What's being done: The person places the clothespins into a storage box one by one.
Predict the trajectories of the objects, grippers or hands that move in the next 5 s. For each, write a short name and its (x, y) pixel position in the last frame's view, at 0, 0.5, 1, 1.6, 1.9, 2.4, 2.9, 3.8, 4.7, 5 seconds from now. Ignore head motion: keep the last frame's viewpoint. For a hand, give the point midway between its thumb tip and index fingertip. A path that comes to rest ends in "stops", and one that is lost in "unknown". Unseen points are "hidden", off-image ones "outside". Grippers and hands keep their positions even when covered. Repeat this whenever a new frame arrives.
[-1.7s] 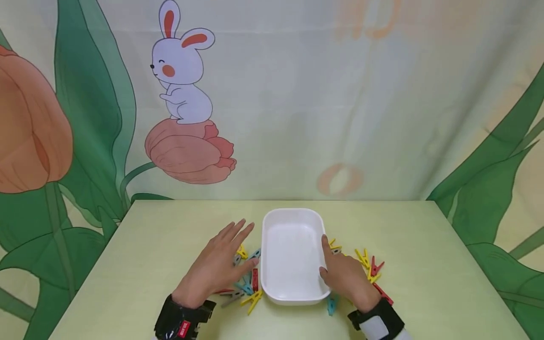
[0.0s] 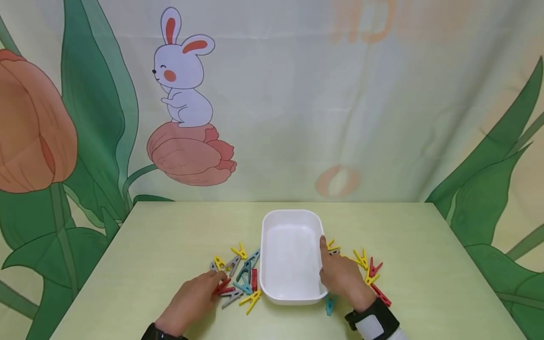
red clothespin: (224, 287) (221, 259) (244, 230) (274, 223) (282, 225) (289, 231) (289, 254) stops
left hand: (223, 276) (221, 252) (241, 226) (268, 218) (276, 220) (282, 223) (285, 223) unknown

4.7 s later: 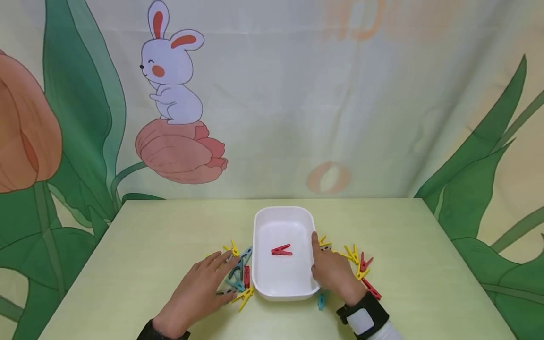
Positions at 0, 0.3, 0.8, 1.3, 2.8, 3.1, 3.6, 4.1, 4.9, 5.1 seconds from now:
gray clothespin: (224, 295) (224, 295) (226, 293) (226, 294) (242, 249) (253, 235) (276, 215) (286, 212) (288, 218) (290, 233)
left hand: (236, 264) (231, 276) (227, 283) (227, 283) (239, 242) (248, 232) (267, 215) (278, 210) (280, 216) (281, 215)

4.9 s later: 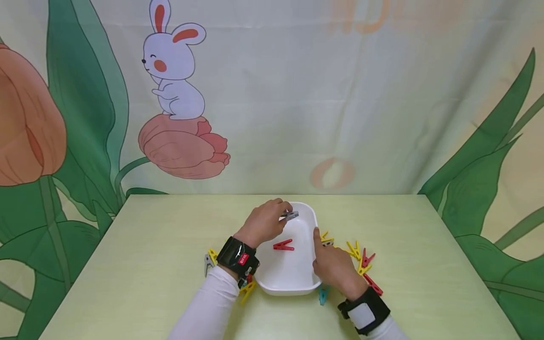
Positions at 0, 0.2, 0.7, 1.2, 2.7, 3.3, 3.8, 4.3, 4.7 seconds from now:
gray clothespin: (290, 215) (292, 229) stops
gray clothespin: (208, 264) (208, 264) hidden hidden (209, 264) (212, 264) (213, 263) (212, 252) (222, 235)
left hand: (282, 212) (283, 212) (279, 206) (257, 214) (212, 256) (214, 257) (214, 254) (211, 245) (220, 229)

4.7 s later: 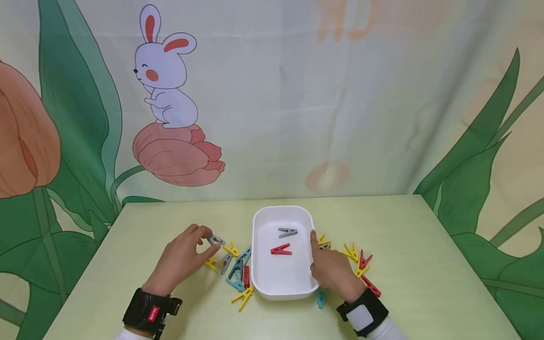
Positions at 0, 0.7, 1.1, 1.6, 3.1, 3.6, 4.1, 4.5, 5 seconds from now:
gray clothespin: (217, 241) (231, 215) (242, 215) (266, 200) (261, 263) stops
left hand: (216, 235) (228, 213) (241, 209) (256, 202) (276, 218) (273, 219) (261, 221) (250, 228) (236, 242)

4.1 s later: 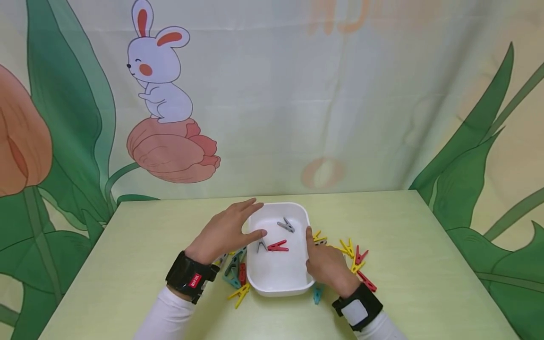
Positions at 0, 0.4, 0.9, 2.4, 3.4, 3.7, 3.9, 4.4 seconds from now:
yellow clothespin: hidden hidden hidden (210, 268) (212, 252) (213, 249) (216, 243) (233, 223)
gray clothespin: (223, 256) (223, 256) (223, 256) (223, 256) (221, 248) (211, 266) stops
left hand: (259, 214) (248, 221) (234, 235) (213, 258) (216, 244) (220, 240) (222, 235) (235, 218)

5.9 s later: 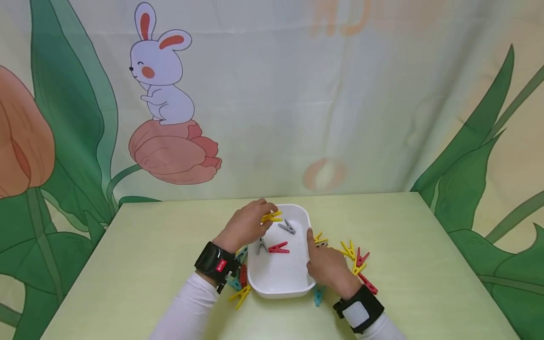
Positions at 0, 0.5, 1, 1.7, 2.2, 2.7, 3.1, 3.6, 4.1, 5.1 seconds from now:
yellow clothespin: (272, 217) (275, 239) stops
light blue clothespin: (235, 283) (235, 283) (235, 283) (235, 283) (235, 283) (235, 283) (234, 283) (235, 288) (232, 292) (230, 246)
left hand: (269, 213) (273, 212) (269, 215) (246, 226) (238, 254) (238, 273) (239, 271) (236, 275) (232, 279) (229, 241)

